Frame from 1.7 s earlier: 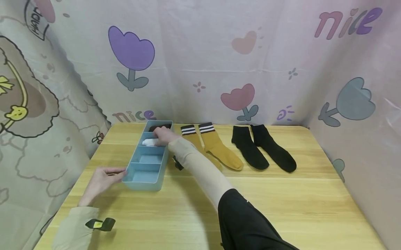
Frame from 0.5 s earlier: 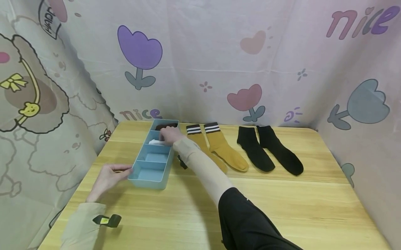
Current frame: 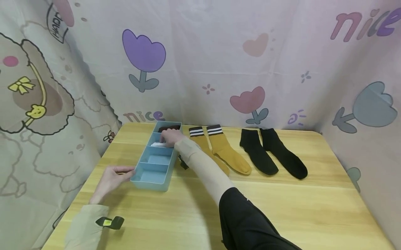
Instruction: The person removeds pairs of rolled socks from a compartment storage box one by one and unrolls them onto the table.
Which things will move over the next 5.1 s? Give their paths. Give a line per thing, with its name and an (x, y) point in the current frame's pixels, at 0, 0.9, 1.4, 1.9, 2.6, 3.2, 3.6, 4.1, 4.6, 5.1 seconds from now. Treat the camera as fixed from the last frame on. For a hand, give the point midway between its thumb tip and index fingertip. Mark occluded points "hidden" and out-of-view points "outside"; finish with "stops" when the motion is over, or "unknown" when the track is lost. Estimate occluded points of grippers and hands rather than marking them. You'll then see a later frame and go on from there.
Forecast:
white ankle sock: (159, 144) (156, 141) (161, 134) (181, 157) (224, 200) (223, 203) (223, 203) (225, 203) stops
left hand: (129, 172) (130, 171) (130, 172) (129, 172) (130, 171) (130, 169) (174, 183) (210, 210) (213, 208) (210, 214)
right hand: (156, 144) (154, 141) (157, 134) (179, 157) (220, 200) stops

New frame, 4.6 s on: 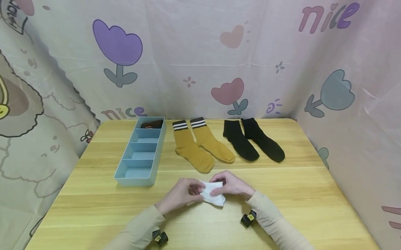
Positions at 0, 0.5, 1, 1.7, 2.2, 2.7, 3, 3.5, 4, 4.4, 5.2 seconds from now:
white ankle sock: (212, 192) (211, 194) (210, 196) (207, 198) (206, 200) (203, 201) (202, 201) (203, 200) (208, 201) (212, 201) (216, 199)
left hand: (200, 197) (198, 204) (195, 208) (193, 211) (192, 211) (187, 208) (185, 206) (186, 207) (191, 210) (196, 213) (199, 213)
right hand: (206, 193) (207, 192) (207, 187) (207, 189) (206, 194) (207, 197) (209, 199) (209, 195) (212, 194) (216, 185) (219, 185)

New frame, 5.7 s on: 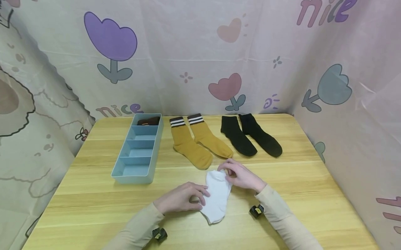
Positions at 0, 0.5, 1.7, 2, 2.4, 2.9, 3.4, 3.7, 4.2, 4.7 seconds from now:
white ankle sock: (216, 196) (218, 195) (215, 193) (214, 194) (210, 191) (209, 190) (205, 188) (204, 186) (199, 190) (193, 192)
white ankle sock: hidden hidden hidden hidden hidden hidden (205, 201) (205, 199) (198, 205) (190, 208)
left hand: (199, 210) (200, 210) (198, 211) (194, 211) (189, 203) (186, 200) (179, 190) (180, 189) (176, 187) (171, 182)
right hand: (219, 176) (219, 176) (222, 174) (223, 178) (223, 181) (220, 184) (221, 188) (217, 190) (211, 198) (205, 203)

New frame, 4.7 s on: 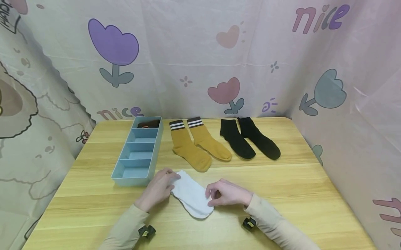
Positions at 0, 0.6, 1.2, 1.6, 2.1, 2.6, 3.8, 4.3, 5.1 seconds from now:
white ankle sock: (192, 194) (190, 194) (189, 193) (189, 193) (189, 191) (188, 189) (193, 188) (209, 189) (222, 195)
left hand: (171, 184) (169, 179) (168, 179) (167, 174) (168, 171) (168, 172) (171, 169) (184, 173) (197, 179)
right hand: (204, 204) (206, 209) (203, 207) (203, 207) (198, 200) (197, 198) (207, 200) (223, 200) (240, 207)

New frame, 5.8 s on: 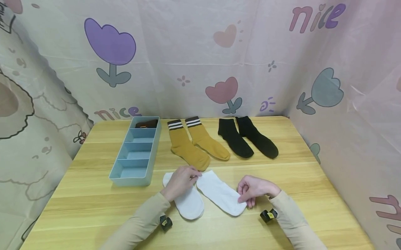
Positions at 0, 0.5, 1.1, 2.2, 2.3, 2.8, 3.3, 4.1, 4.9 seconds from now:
light blue compartment storage box: (137, 152) (137, 152) (137, 152) (137, 152) (137, 152) (137, 152) (137, 152) (136, 153) (134, 164)
left hand: (196, 178) (196, 178) (196, 177) (187, 172) (184, 170) (155, 154) (112, 152) (109, 164) (107, 178)
right hand: (237, 204) (238, 204) (238, 204) (237, 194) (237, 193) (236, 184) (221, 164) (188, 137) (143, 128)

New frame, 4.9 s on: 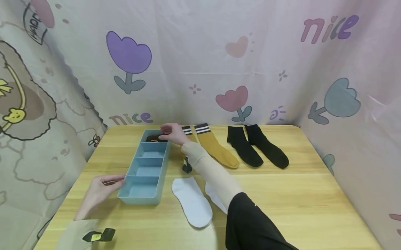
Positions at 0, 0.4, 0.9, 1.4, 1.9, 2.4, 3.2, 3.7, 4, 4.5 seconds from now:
light blue compartment storage box: (146, 168) (146, 169) (146, 169) (145, 170) (146, 169) (146, 170) (147, 170) (147, 169) (147, 168) (139, 164)
rolled pair of brown socks: (156, 138) (155, 138) (153, 138) (152, 138) (153, 138) (155, 138) (158, 135) (163, 131) (167, 126) (201, 133)
left hand: (120, 180) (119, 181) (118, 182) (119, 182) (119, 182) (119, 183) (120, 184) (119, 182) (117, 180) (108, 176)
right hand: (154, 133) (148, 137) (145, 137) (145, 138) (144, 138) (144, 140) (145, 131) (151, 122) (154, 117) (185, 128)

